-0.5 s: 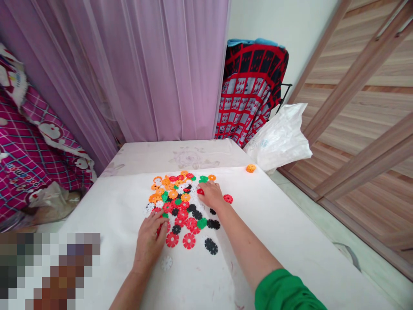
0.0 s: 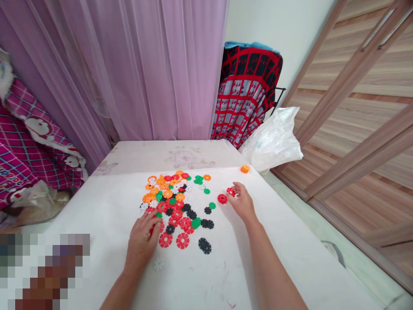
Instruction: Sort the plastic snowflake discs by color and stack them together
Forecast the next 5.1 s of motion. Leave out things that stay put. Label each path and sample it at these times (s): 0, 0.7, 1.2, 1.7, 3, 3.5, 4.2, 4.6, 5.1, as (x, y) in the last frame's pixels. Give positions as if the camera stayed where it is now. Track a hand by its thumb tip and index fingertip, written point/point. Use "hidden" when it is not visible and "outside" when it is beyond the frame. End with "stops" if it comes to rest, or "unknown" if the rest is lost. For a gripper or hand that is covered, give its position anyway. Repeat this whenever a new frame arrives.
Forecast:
red snowflake disc: (231, 191) (224, 196) (223, 197) (223, 198) hidden hidden hidden hidden hidden
red snowflake disc: (185, 224) (185, 224) (185, 224) (186, 223) (223, 197) stops
left hand: (158, 224)/(161, 221) (157, 224)/(160, 221) (158, 223)/(161, 221) (163, 225)/(165, 221) (161, 225)/(163, 221) (161, 225)/(163, 221) (161, 224)/(163, 221) (171, 264)/(165, 228) (181, 233)/(172, 207)
right hand: (225, 193)/(230, 183) (222, 199)/(223, 187) (221, 198)/(219, 191) (184, 229)/(181, 220) (221, 200)/(224, 189) (220, 200)/(217, 194) (210, 222)/(207, 220) (202, 250)/(199, 227) (202, 214)/(201, 208)

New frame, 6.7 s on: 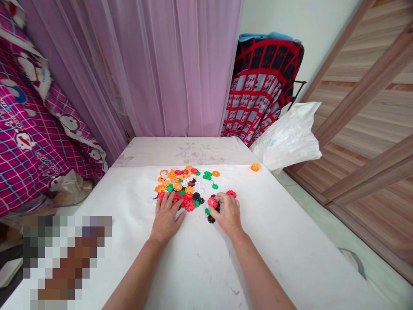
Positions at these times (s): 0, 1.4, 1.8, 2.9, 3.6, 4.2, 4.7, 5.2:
red snowflake disc: (213, 202) (231, 194) (231, 194) hidden hidden hidden hidden hidden
red snowflake disc: hidden hidden (191, 207) (231, 193) stops
red snowflake disc: hidden hidden hidden hidden hidden (187, 204) (186, 203) (215, 197)
left hand: (182, 211)/(182, 200) (181, 210)/(181, 200) (169, 208)/(172, 201) stops
right hand: (213, 205)/(216, 196) (207, 218)/(202, 209) (190, 210)/(191, 204) (231, 194)/(232, 189) (230, 196)/(230, 192) (188, 207)/(188, 204) (185, 206)/(186, 201) (200, 198)/(197, 195)

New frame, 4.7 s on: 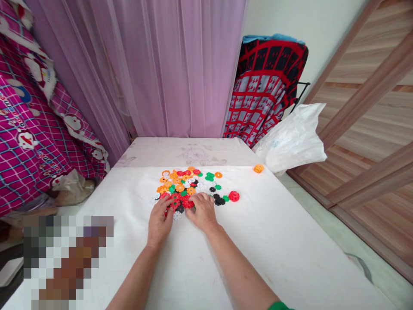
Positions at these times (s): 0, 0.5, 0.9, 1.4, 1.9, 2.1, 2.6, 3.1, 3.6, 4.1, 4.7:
red snowflake disc: (189, 204) (218, 198) (239, 193) (234, 195) (234, 195) (234, 195) (234, 195) (234, 195) (234, 195) (234, 195) hidden
black snowflake disc stack: hidden hidden hidden hidden hidden (205, 210) (204, 213) (222, 212) (223, 212) (223, 212) hidden
black snowflake disc: hidden hidden hidden hidden hidden hidden (210, 206) (210, 206) (210, 209) (224, 210) hidden
right hand: (188, 207)/(188, 202) (203, 199)/(199, 197) (242, 189)/(242, 191) (240, 190)/(238, 192) (218, 206)/(213, 203) (211, 212)/(205, 212) (205, 216)/(201, 217) (225, 211)/(223, 204) (210, 210)/(209, 208) (226, 213)/(228, 204) (220, 206)/(221, 201)

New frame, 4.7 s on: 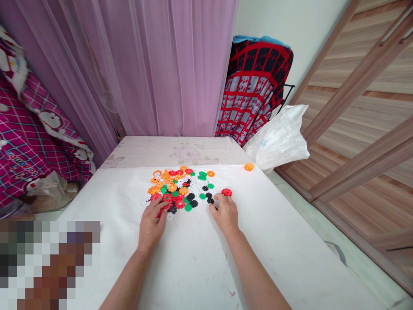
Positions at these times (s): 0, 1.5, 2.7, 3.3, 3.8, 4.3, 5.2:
red snowflake disc stack: (226, 192) (226, 192) (226, 192) (226, 192) (225, 194) (232, 185) (237, 167)
right hand: (213, 205)/(213, 200) (212, 200)/(211, 197) (216, 215)/(210, 205) (229, 198)/(224, 186) (228, 199)/(221, 193) (233, 191)/(229, 186) (240, 167)/(239, 163)

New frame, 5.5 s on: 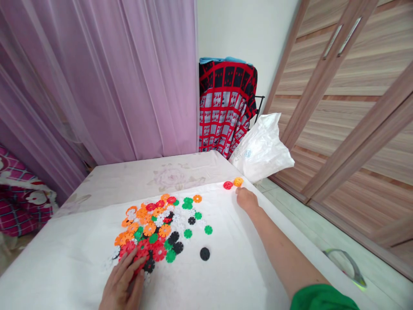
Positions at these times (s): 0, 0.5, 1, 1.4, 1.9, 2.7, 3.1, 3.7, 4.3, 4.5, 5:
black snowflake disc stack: (205, 254) (205, 254) (205, 254) (205, 254) (205, 254) (197, 253) (199, 257) (204, 245) (201, 256) (202, 270) (211, 263)
left hand: (140, 273)/(145, 257) (139, 272)/(145, 257) (139, 272)/(145, 257) (141, 270)/(146, 256) (143, 277)/(144, 257) (139, 296)/(138, 270) (141, 300)/(141, 273) (143, 301)/(143, 273) (141, 301)/(143, 274) (144, 303)/(148, 273) (144, 305)/(148, 276)
right hand: (241, 193)/(237, 192) (236, 190)/(234, 189) (225, 191)/(226, 192) (228, 196)/(226, 195) (211, 254)/(216, 232) (193, 252)/(194, 245) (201, 256)/(195, 252) (206, 243)/(204, 237) (204, 259)/(195, 247) (205, 268)/(191, 261) (210, 262)/(203, 258)

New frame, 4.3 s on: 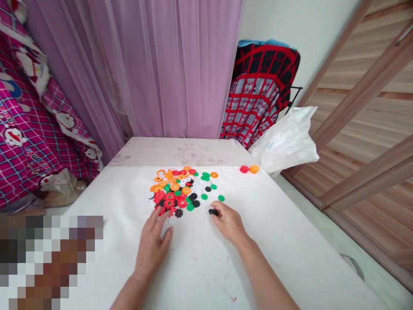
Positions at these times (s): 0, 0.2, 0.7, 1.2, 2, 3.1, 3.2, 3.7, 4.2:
black snowflake disc stack: (214, 212) (213, 220) (221, 217) (216, 211) stops
green snowflake disc: (221, 198) (221, 198) (221, 198) (221, 198) (221, 198) (215, 188) (215, 187) (206, 196) (206, 197)
green snowflake disc: (214, 187) (214, 187) (214, 187) (214, 187) (214, 187) (215, 188) (215, 187) (206, 196) (206, 197)
left hand: (168, 227)/(169, 212) (170, 228)/(173, 212) (170, 229)/(174, 214) (170, 228)/(172, 213) (168, 227)/(170, 213) (165, 212)/(164, 200) stops
right hand: (215, 216)/(209, 207) (215, 221)/(205, 214) (220, 219)/(214, 215) (216, 209)/(212, 208) (222, 204)/(220, 199) (214, 190)/(214, 186) (214, 190)/(214, 188) (207, 199)/(205, 196) (207, 199)/(205, 197)

